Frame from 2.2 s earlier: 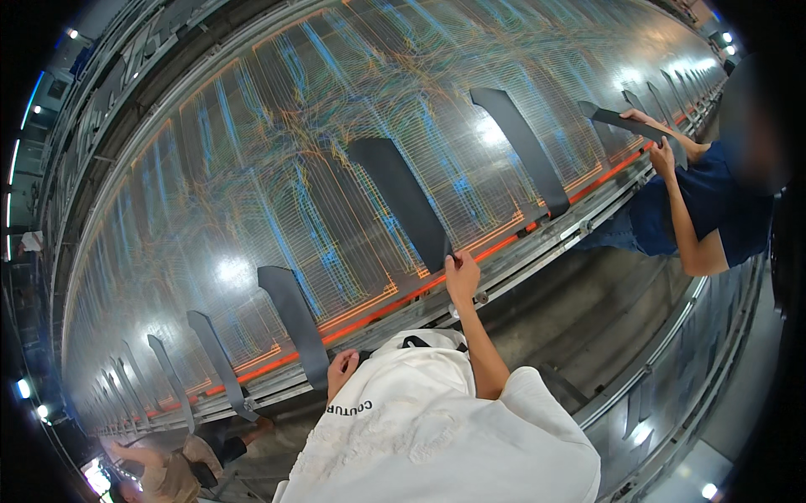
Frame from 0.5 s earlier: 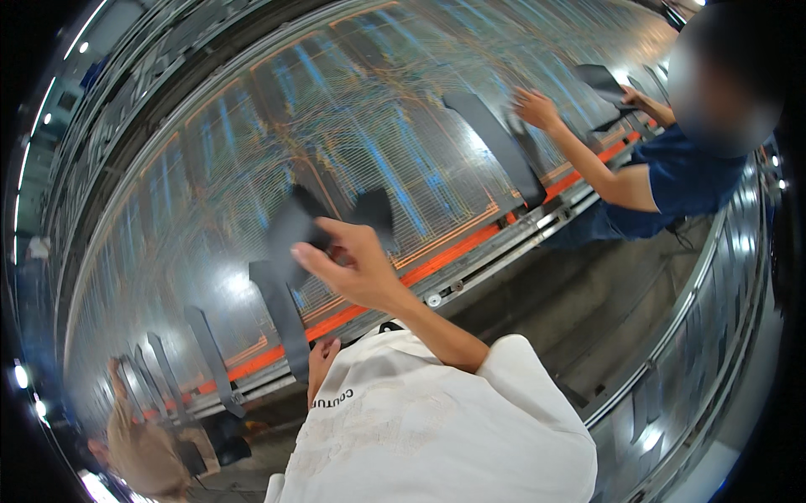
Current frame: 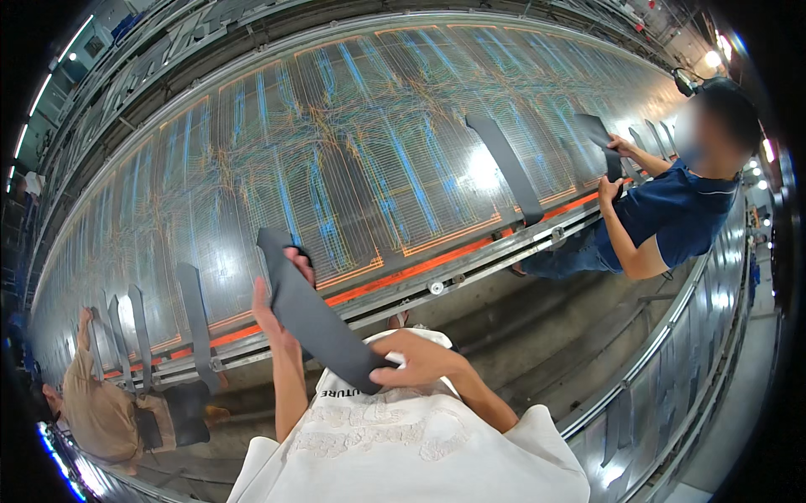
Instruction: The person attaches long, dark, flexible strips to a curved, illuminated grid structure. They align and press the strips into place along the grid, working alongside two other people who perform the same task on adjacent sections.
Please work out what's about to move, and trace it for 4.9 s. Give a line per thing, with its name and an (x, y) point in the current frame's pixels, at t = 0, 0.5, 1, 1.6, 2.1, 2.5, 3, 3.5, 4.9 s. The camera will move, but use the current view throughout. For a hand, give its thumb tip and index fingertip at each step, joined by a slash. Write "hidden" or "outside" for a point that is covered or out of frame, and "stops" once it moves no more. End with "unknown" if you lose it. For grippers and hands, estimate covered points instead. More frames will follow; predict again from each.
long dark gray flexible strip: (315, 322) (336, 369) (298, 370) (429, 324) (426, 316) (438, 314) stops
left hand: (253, 279)/(289, 255) (252, 359)/(256, 346) (266, 333)/(276, 334) (435, 297)/(426, 303) (425, 286)/(420, 293) (432, 284)/(427, 290) (434, 288)/(427, 295) (432, 286)/(427, 292) (436, 279)/(431, 287)
right hand: (379, 374)/(368, 362) (409, 374)/(417, 361) (424, 330)/(432, 322) (504, 213)/(506, 218) (458, 132)/(483, 128) (470, 130)/(488, 125) (486, 136)/(494, 132) (490, 134)/(494, 132) (480, 136)/(493, 128)

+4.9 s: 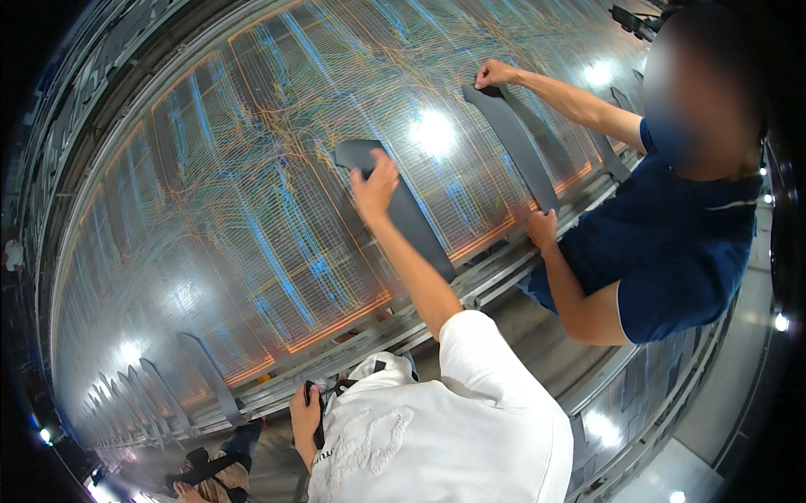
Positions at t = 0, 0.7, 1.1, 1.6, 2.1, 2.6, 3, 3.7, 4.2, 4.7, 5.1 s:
long dark gray flexible strip: (319, 421) (268, 409) (288, 420) (294, 411) (294, 406) (293, 400) (294, 399) (295, 398) (298, 393) (294, 352) (304, 333)
long dark gray flexible strip: (405, 211) (405, 211) (402, 210) (396, 212) (402, 217) (399, 209) (397, 212) (405, 227) (425, 246) (425, 257) (418, 282)
left hand: (313, 388)/(314, 389) (229, 404)/(224, 398) (248, 421)/(248, 423) (260, 405)/(255, 400) (264, 395)/(259, 392) (266, 388)/(262, 386) (264, 387)/(260, 385) (267, 385)/(262, 383) (273, 379)/(270, 376) (260, 332)/(257, 326) (268, 305)/(260, 299)
right hand: (355, 174)/(374, 156) (305, 410)/(296, 398) (448, 265)/(460, 257) (421, 261)/(425, 268) (443, 265)/(447, 274) (443, 265)/(450, 268) (439, 269)/(446, 269) (435, 275)/(441, 277) (448, 282)/(453, 279) (433, 297)/(435, 289) (443, 300)/(448, 284)

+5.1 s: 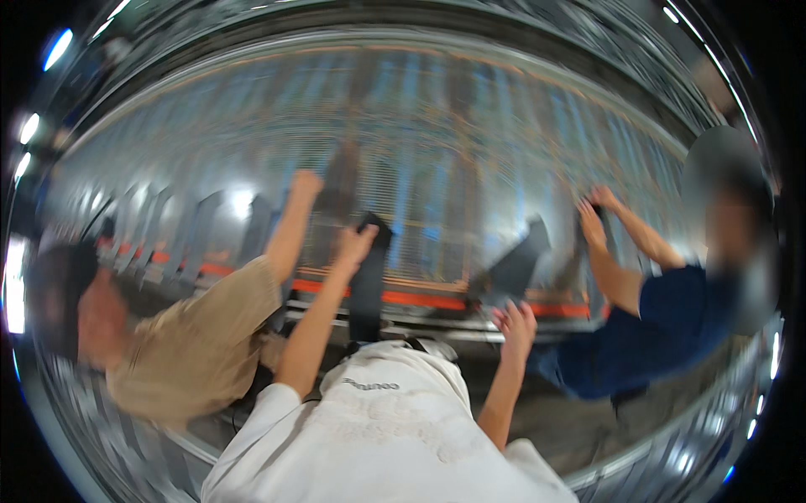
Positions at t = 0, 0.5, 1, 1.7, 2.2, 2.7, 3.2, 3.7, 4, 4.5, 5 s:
long dark gray flexible strip: (369, 277) (366, 276) (369, 280) (369, 285) (369, 285) (373, 280) (475, 437) (442, 426) (456, 412) (474, 443) hidden
long dark gray flexible strip: (514, 268) (473, 323) (485, 279) (477, 264) (483, 275) stops
left hand: (372, 230)/(364, 224) (401, 325)/(402, 323) (370, 334)/(354, 323) (377, 398)/(371, 391) (392, 409)/(385, 400) (397, 449)/(392, 439) (392, 446)/(384, 434) (422, 455)/(415, 442) stops
right hand: (511, 303)/(515, 299) (510, 328)/(516, 324) (539, 209)/(542, 202) (494, 314)/(501, 308) (454, 372)/(458, 367) (375, 316)/(370, 312) (479, 441)/(478, 444) (457, 421)/(459, 424) (467, 421)/(472, 423) (465, 437)/(471, 434) unknown

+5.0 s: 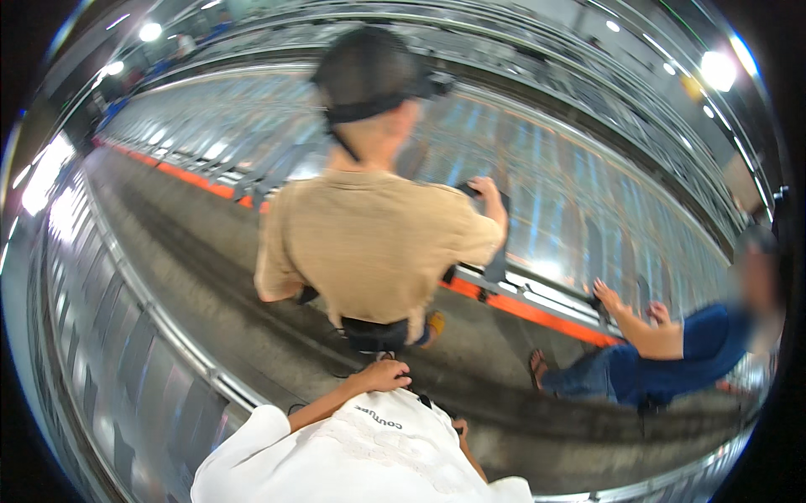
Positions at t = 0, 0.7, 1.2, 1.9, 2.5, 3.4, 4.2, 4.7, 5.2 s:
long dark gray flexible strip: hidden hidden hidden hidden hidden hidden (349, 318) (299, 267) (315, 189)
left hand: (409, 382)/(404, 373) (439, 434)/(453, 426) (429, 432)/(442, 426) (370, 381)/(392, 380) (339, 358)/(363, 358) (341, 353)/(361, 351) (338, 294)/(341, 325) (289, 241)/(295, 240) (316, 177)/(311, 168)

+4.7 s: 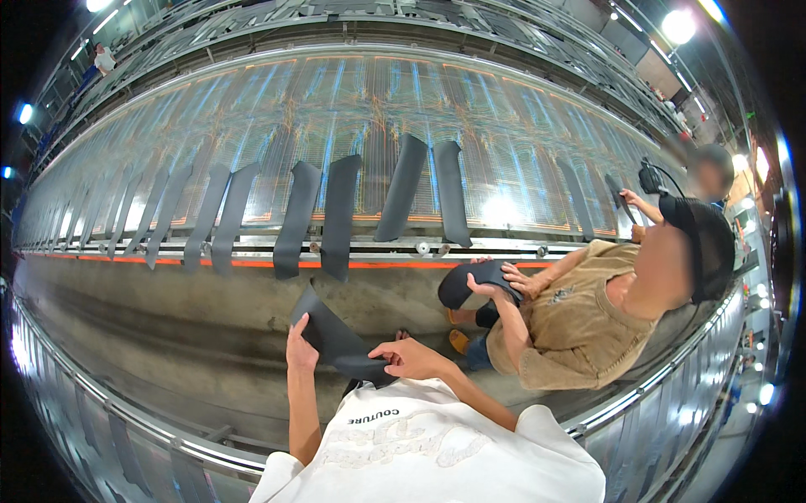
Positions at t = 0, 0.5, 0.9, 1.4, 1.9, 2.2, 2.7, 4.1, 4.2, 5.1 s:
long dark gray flexible strip: (335, 341) (283, 225) (287, 219) stops
long dark gray flexible strip: (451, 192) (451, 192) (447, 195) (438, 172) (455, 204) (478, 186) (471, 172) (446, 179) stops
left hand: (305, 317)/(307, 309) (284, 213)/(267, 201) (304, 213)/(287, 203) (414, 190)/(432, 214) (444, 175)/(438, 184) (486, 164)/(484, 170) (460, 153)/(458, 157) (426, 159)/(424, 161) stops
right hand: (388, 370)/(373, 357) (403, 283)/(404, 277) (457, 240)/(469, 241) (446, 206)/(445, 209) (460, 262)/(461, 265) (470, 263)/(468, 267) (470, 250)/(469, 255) (459, 235)/(459, 240) stops

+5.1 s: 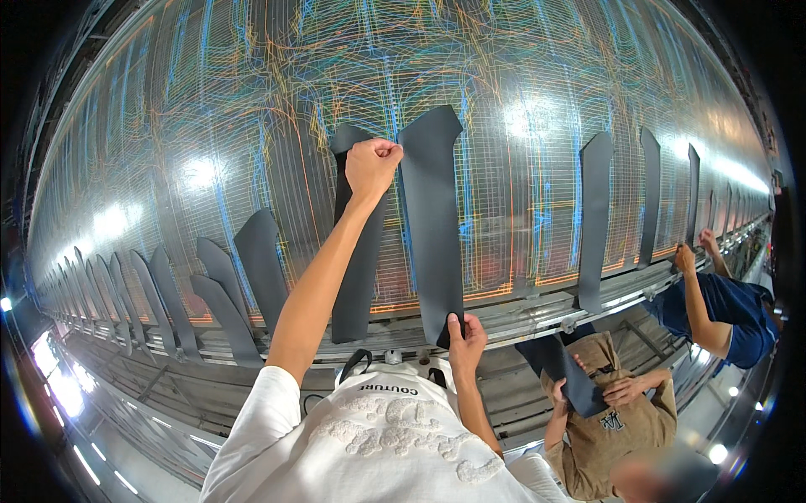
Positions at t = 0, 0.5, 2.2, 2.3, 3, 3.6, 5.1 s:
left hand: (398, 150)/(395, 151) (397, 149)/(395, 151) (401, 143)/(396, 145) (401, 143)/(396, 145) (402, 144)/(396, 147) (400, 145)/(392, 134) (310, 375)/(311, 367)
right hand: (453, 316)/(453, 319) (453, 316)/(453, 317) (448, 303)/(454, 311) (448, 302)/(454, 311) (446, 302)/(453, 310) (446, 302)/(453, 310) (430, 303)/(433, 301)

